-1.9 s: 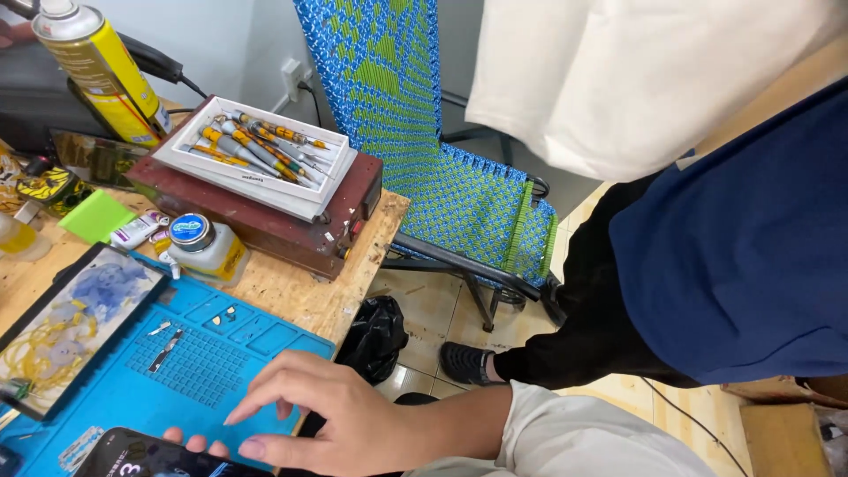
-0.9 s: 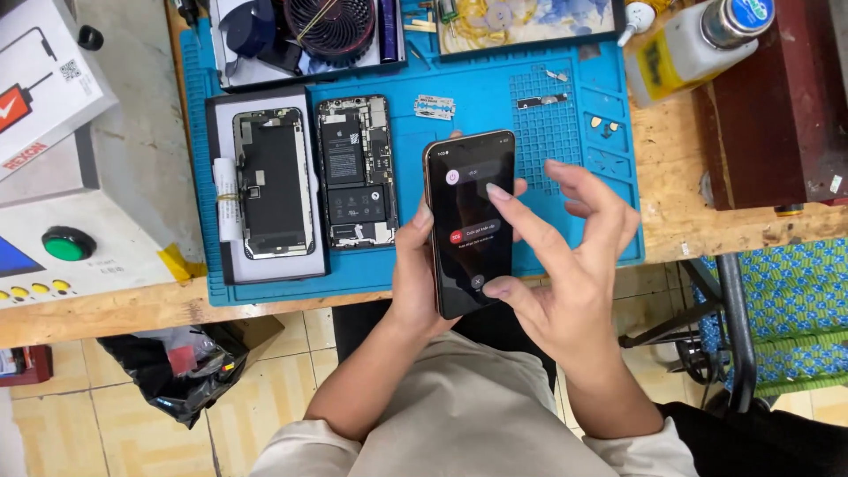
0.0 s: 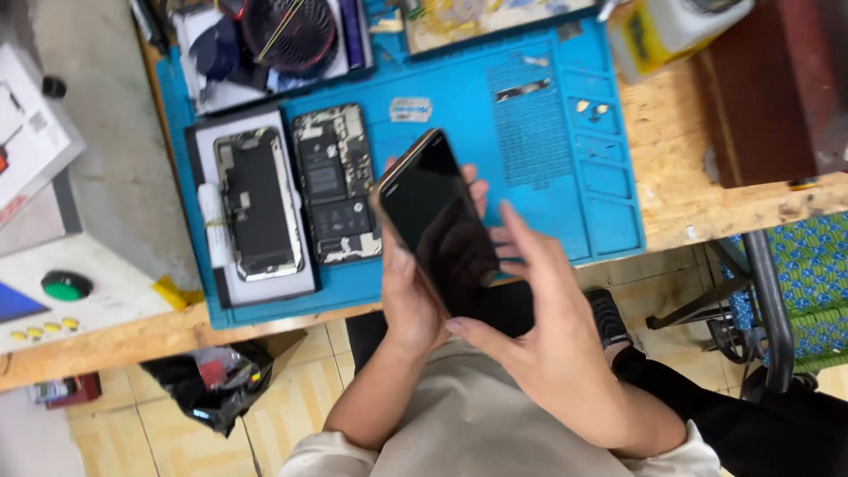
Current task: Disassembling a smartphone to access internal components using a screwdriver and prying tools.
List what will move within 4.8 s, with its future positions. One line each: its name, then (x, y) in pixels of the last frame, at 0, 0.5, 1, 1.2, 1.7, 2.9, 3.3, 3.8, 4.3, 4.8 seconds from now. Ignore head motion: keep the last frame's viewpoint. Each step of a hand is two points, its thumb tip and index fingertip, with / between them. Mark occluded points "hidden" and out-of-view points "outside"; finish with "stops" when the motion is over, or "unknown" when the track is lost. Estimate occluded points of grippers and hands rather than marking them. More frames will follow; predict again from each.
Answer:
gold smartphone: (439, 228) (418, 237) (411, 263) (415, 259) (423, 248) (434, 330) (441, 334) (432, 335) (442, 334) (421, 346)
double-edge razor blade: (411, 109) (411, 109) (411, 109) (411, 109) (411, 109) (416, 234) (400, 253) (399, 259) (404, 252) (409, 247)
left hand: (408, 251)/(397, 163) (410, 290)/(367, 193) (431, 325)/(363, 214) (441, 321)/(363, 215) (443, 315)/(374, 199) (405, 368)/(429, 217) (409, 374)/(441, 221) (407, 372)/(444, 241) (402, 370)/(457, 230) (383, 367)/(461, 279)
right hand: (454, 316)/(508, 203) (450, 314)/(452, 205) (460, 322)/(439, 227) (462, 320)/(436, 229) (465, 319)/(439, 230) (427, 221)/(421, 219) (406, 247)/(400, 243) (398, 249)/(395, 250) (412, 249)/(410, 247) (405, 254)/(396, 243)

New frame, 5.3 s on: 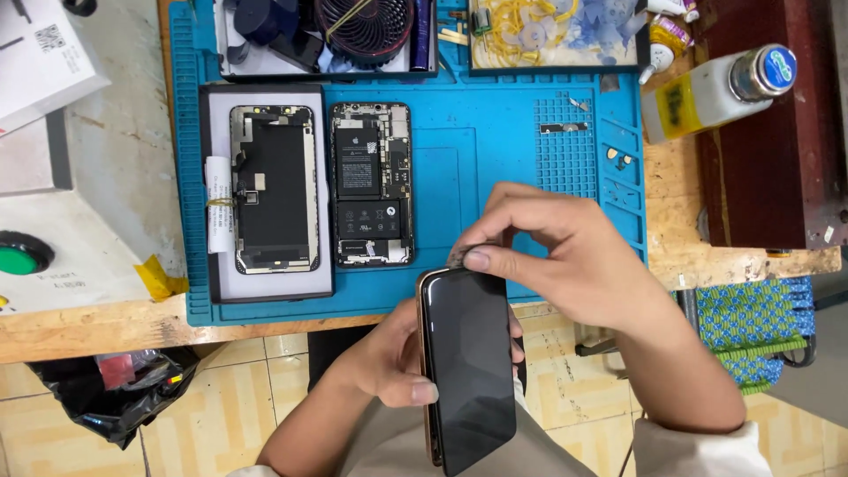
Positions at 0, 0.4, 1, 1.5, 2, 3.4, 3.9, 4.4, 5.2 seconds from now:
gold smartphone: (468, 368) (466, 349) (476, 251) (474, 242) (476, 256) (474, 257) (474, 257) (472, 258) (479, 256)
double-edge razor blade: (457, 260) (487, 116) (462, 99) stops
left hand: (438, 390)/(502, 312) (438, 374)/(448, 219) (500, 310)/(435, 170) (455, 272)/(448, 167) (450, 290)/(446, 190) (447, 296)/(451, 199) (441, 297)/(450, 195) (439, 294)/(448, 195) (440, 288)/(454, 196)
right hand: (466, 260)/(456, 254) (487, 124)/(494, 103) (500, 336)/(503, 229) (483, 317)/(498, 238) (484, 329)/(494, 259) (490, 332)/(498, 267) (488, 333)/(498, 270) (488, 333)/(497, 267) (527, 324)/(516, 260)

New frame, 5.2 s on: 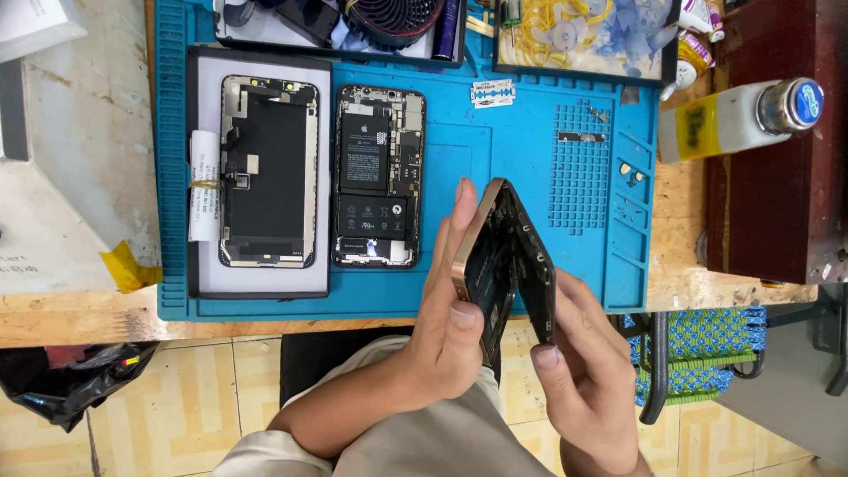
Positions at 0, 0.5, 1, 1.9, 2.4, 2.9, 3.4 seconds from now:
gold smartphone: (501, 272) (496, 264) (517, 292) (520, 283) (510, 281) (505, 284) (482, 292)
left hand: (464, 308)/(479, 203) (450, 305)/(426, 177) (494, 367)/(389, 218) (488, 334)/(474, 233) (486, 343)/(492, 236) (474, 357)/(493, 239) (453, 348)/(424, 240)
right hand: (544, 347)/(533, 276) (602, 298)/(554, 249) (618, 246)/(564, 235) (588, 245)/(550, 225) (590, 241)/(553, 213) (681, 400)/(681, 388) outside

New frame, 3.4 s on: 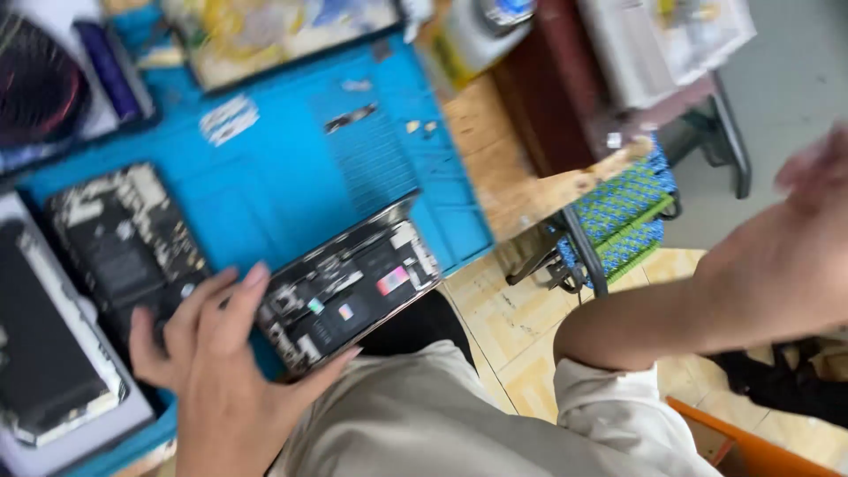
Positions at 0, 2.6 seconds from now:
gold smartphone: (351, 291) (384, 262)
left hand: (348, 356)/(258, 272) (396, 324)/(325, 238)

